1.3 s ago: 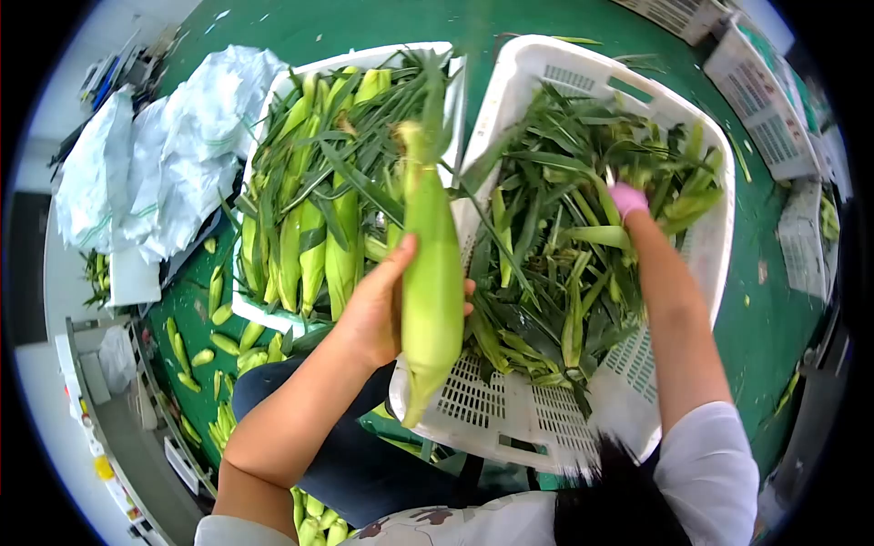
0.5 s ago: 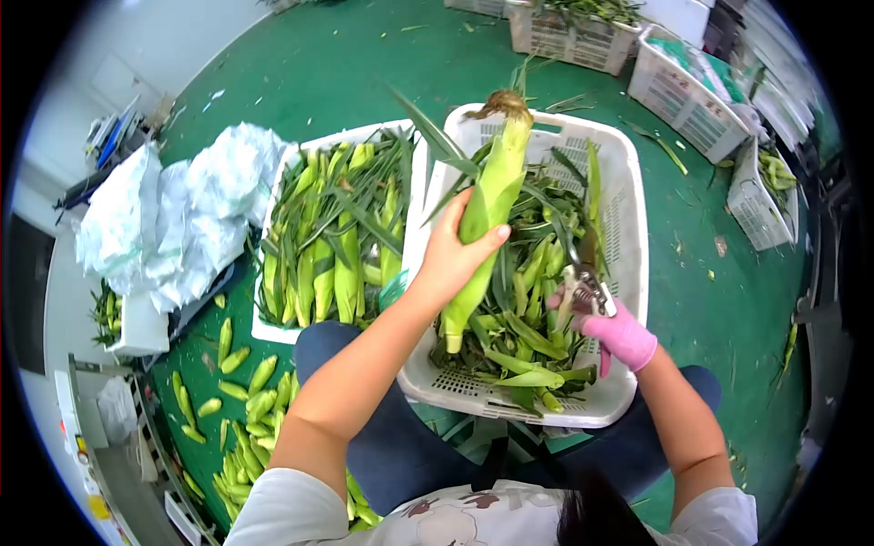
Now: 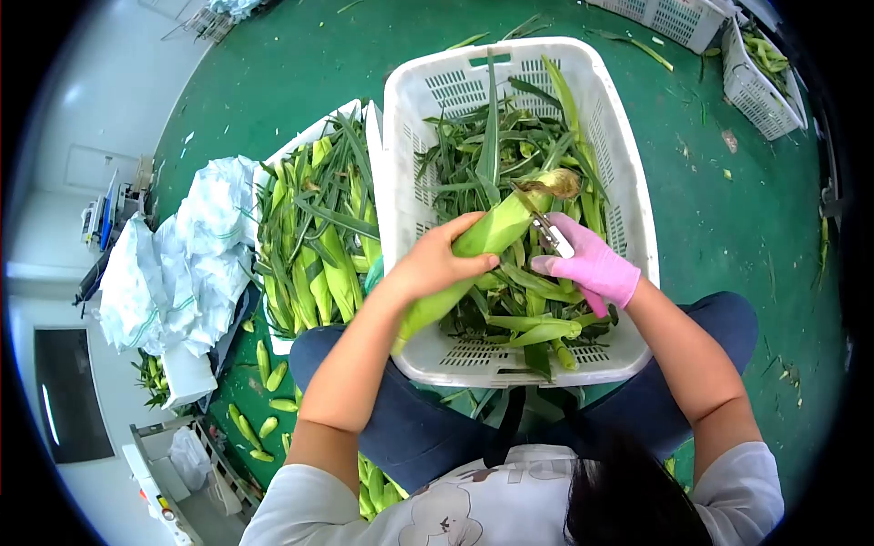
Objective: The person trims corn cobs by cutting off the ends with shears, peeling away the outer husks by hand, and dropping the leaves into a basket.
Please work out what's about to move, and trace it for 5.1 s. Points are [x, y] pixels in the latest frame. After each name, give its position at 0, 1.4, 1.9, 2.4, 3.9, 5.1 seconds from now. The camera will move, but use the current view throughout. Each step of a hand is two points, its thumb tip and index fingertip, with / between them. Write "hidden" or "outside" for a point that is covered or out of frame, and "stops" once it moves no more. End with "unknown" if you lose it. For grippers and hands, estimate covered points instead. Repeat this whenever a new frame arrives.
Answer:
pruning shears with pink and white handles: [552, 235] [573, 232] [551, 241] [543, 244] [542, 247] [578, 229]
green corn cob: [478, 250] [473, 250] [473, 207] [398, 188] hidden hidden
green corn cob: [339, 273] [339, 273] [339, 273] [339, 273] [339, 273] [498, 201]
left hand: [497, 265]/[486, 219] [482, 251]/[488, 226] [457, 205]/[446, 189] [351, 200]/[384, 185] [285, 497]/[285, 499] [499, 244]/[477, 207]
right hand: [541, 265]/[544, 231] [559, 266]/[551, 257] [529, 254]/[530, 249] [541, 271]/[526, 281] [535, 267]/[531, 253] [559, 255]/[570, 208]

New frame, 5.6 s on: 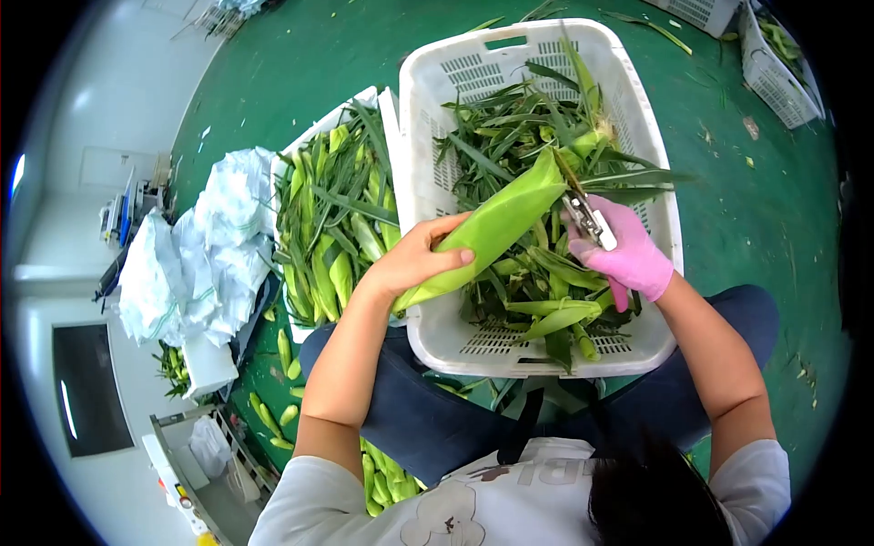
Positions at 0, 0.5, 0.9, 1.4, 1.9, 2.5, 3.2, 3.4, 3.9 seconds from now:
pruning shears with pink and white handles: [587, 218] [593, 230] [586, 247] [566, 242] [558, 226] [589, 207] [572, 233] [570, 257] [535, 245]
green corn cob: [492, 229] [492, 239] [505, 234] [489, 257] [506, 189] [441, 194] [269, 267] [264, 427] hidden
left hand: [475, 261]/[481, 226] [466, 279]/[466, 226] [482, 265]/[481, 216] [465, 272]/[506, 239] [537, 247]/[525, 230] [454, 248]/[427, 207] [294, 312]/[265, 296] [283, 444]/[266, 450] [322, 255]/[333, 253]
right hand: [576, 248]/[573, 224] [575, 264]/[580, 231] [573, 270]/[591, 234] [555, 288]/[558, 243] [542, 258]/[546, 230] [583, 238]/[590, 191] [561, 233]/[558, 239] [580, 232]/[567, 249] [561, 269]/[513, 253]

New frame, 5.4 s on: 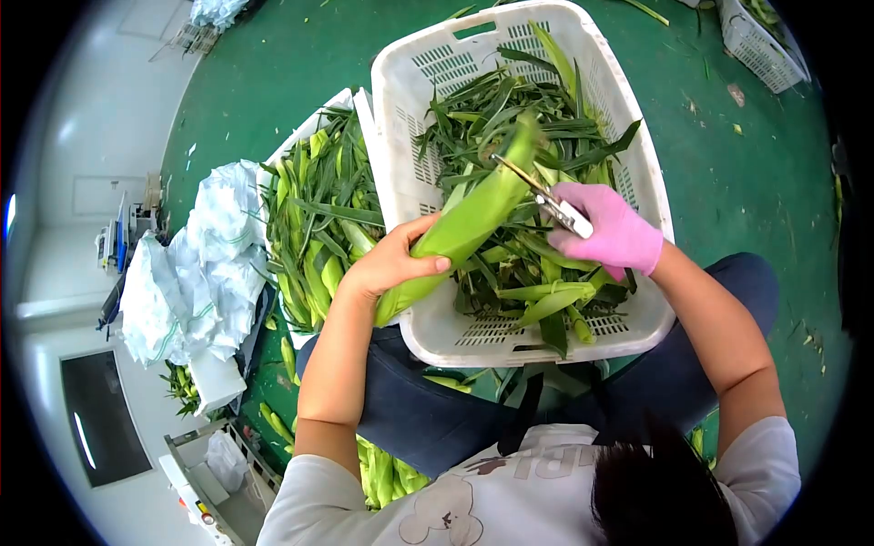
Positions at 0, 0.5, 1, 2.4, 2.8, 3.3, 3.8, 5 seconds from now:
pruning shears with pink and white handles: [557, 209] [550, 222] [545, 222] [554, 226] [549, 205] [584, 221] [545, 279] [578, 209]
green corn cob: [464, 225] [489, 225] [478, 235] [491, 212] [487, 197] [314, 217] hidden hidden
green corn cob: [333, 277] [333, 277] [333, 277] [333, 277] [333, 277] [333, 277] [333, 277] [471, 225]
left hand: [454, 266]/[459, 222] [494, 252]/[486, 208] [461, 254]/[488, 206] [487, 273]/[466, 217] [466, 232]/[466, 208] [296, 218]/[333, 202] [299, 495]/[302, 490] [454, 208]/[499, 208]
right hand: [562, 248]/[555, 216] [537, 256]/[526, 238] [538, 260]/[534, 258] [553, 246]/[555, 224] [556, 239]/[527, 216] [590, 187]/[582, 196] [543, 261]/[535, 269] [566, 249]/[562, 181]

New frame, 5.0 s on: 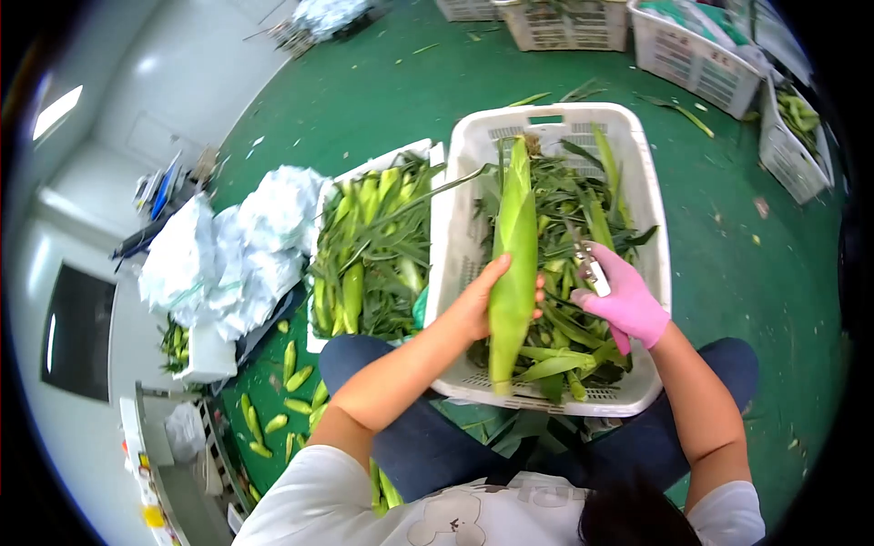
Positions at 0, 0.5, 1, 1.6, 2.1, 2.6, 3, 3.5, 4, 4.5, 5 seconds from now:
pruning shears with pink and white handles: [593, 273] [595, 269] [583, 279] [576, 310] [561, 316] [597, 251] [549, 323] [559, 292] [572, 278] [545, 325] [601, 264]
green corn cob: [513, 266] [506, 291] [513, 289] [504, 310] [502, 262] [522, 304] [471, 232] [495, 243] [409, 283] [464, 289] [563, 273]
left hand: [503, 253]/[534, 264] [499, 308]/[509, 260] [516, 317]/[520, 281] [481, 325]/[513, 318] [508, 264]/[505, 249] [515, 286]/[546, 300] [457, 213]/[460, 206] [445, 229]/[475, 229] [416, 228]/[441, 221] [451, 250]/[483, 264] [474, 243]/[490, 246]
right hand: [579, 299]/[585, 251] [582, 298]/[578, 265] [577, 304]/[581, 284] [572, 343]/[567, 327] [551, 334]/[541, 318] [583, 267]/[577, 268] [543, 341]/[531, 338] [540, 312]/[546, 300] [594, 299]/[556, 308] [532, 337]/[534, 334] [580, 269]/[576, 255]

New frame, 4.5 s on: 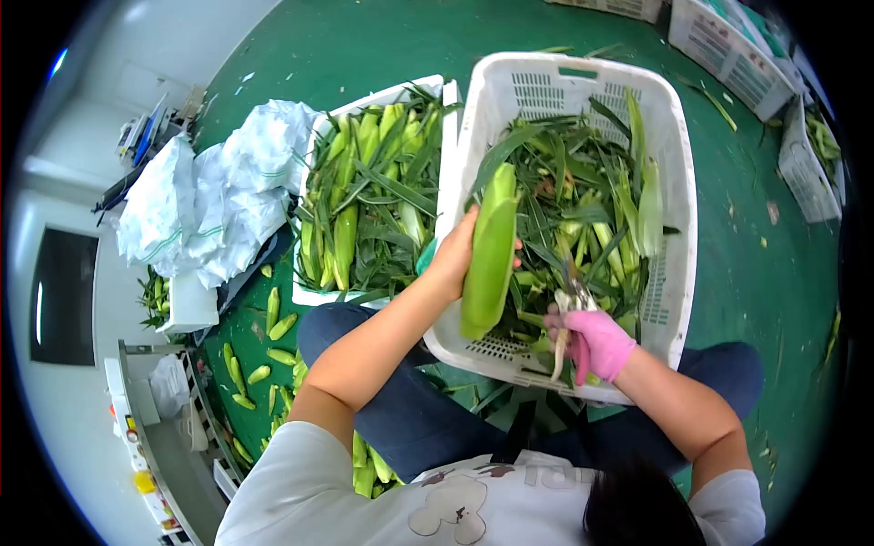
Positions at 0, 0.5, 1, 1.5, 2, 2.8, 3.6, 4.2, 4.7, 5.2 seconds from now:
pruning shears with pink and white handles: [572, 303] [646, 247] [633, 254] [601, 271] [591, 283] [659, 262] [626, 268] [610, 315] [577, 322] [590, 271]
green corn cob: [490, 254] [603, 248] [481, 273] hidden hidden hidden hidden hidden hidden hidden
green corn cob: [345, 240] [345, 240] [345, 240] [345, 240] [342, 231] [519, 227] [552, 257] [538, 304] [516, 207] [512, 210]
left hand: [474, 203]/[508, 223] [499, 198]/[515, 203] [494, 298]/[501, 272] [254, 515]/[250, 502] [359, 241]/[335, 236] [512, 220]/[535, 223] [546, 287]/[551, 233] [525, 325]/[549, 300] [505, 180]/[506, 175] [475, 189]/[498, 190]
right hand: [558, 315]/[558, 310] [626, 250]/[616, 230] [626, 277]/[611, 250] [610, 271]/[590, 273] [595, 285]/[582, 281] [635, 293]/[648, 220] [616, 290]/[624, 242] [607, 350]/[597, 331] [568, 337]/[553, 332] [569, 289]/[570, 274]

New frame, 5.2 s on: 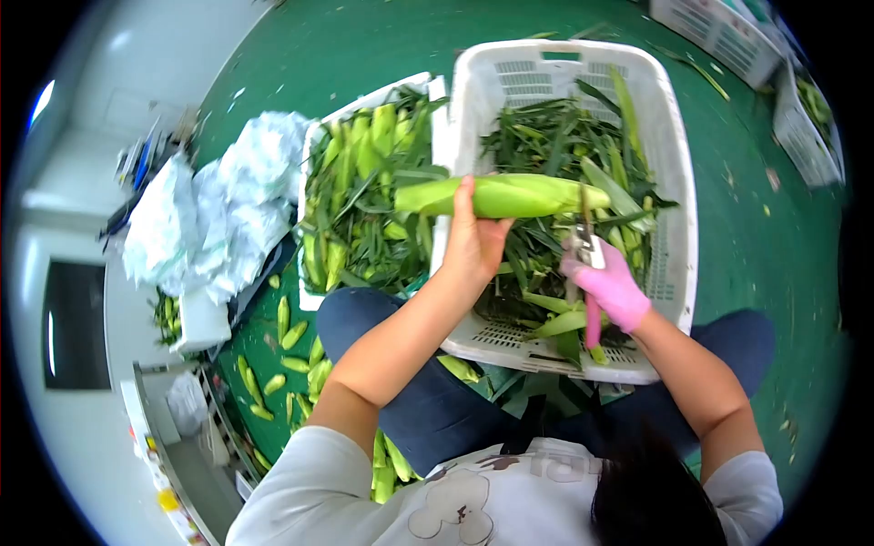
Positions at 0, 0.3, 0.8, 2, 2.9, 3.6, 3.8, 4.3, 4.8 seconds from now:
pruning shears with pink and white handles: [587, 250] [565, 326] [622, 221] [575, 286] [631, 226] [603, 250] [604, 248] [644, 188] [649, 189]
green corn cob: [503, 195] [473, 244] [414, 286] hidden hidden hidden hidden hidden hidden
green corn cob: hidden hidden hidden [350, 177] [557, 177] [551, 229] [526, 243] [562, 220] [570, 234]
left hand: [463, 178]/[488, 177] [435, 182]/[494, 191] [410, 247]/[456, 244] [366, 193]/[348, 186] [511, 242]/[509, 183] [510, 287]/[514, 227] [499, 265]/[506, 231] [536, 263]/[525, 215] [547, 287]/[547, 228]
right hand: [566, 269]/[567, 254] [598, 350]/[544, 339] [648, 193]/[625, 197] [588, 259]/[572, 276] [617, 259]/[628, 204] [603, 271]/[605, 254] [591, 272]/[587, 269] [627, 219]/[614, 202] [632, 217]/[616, 189]

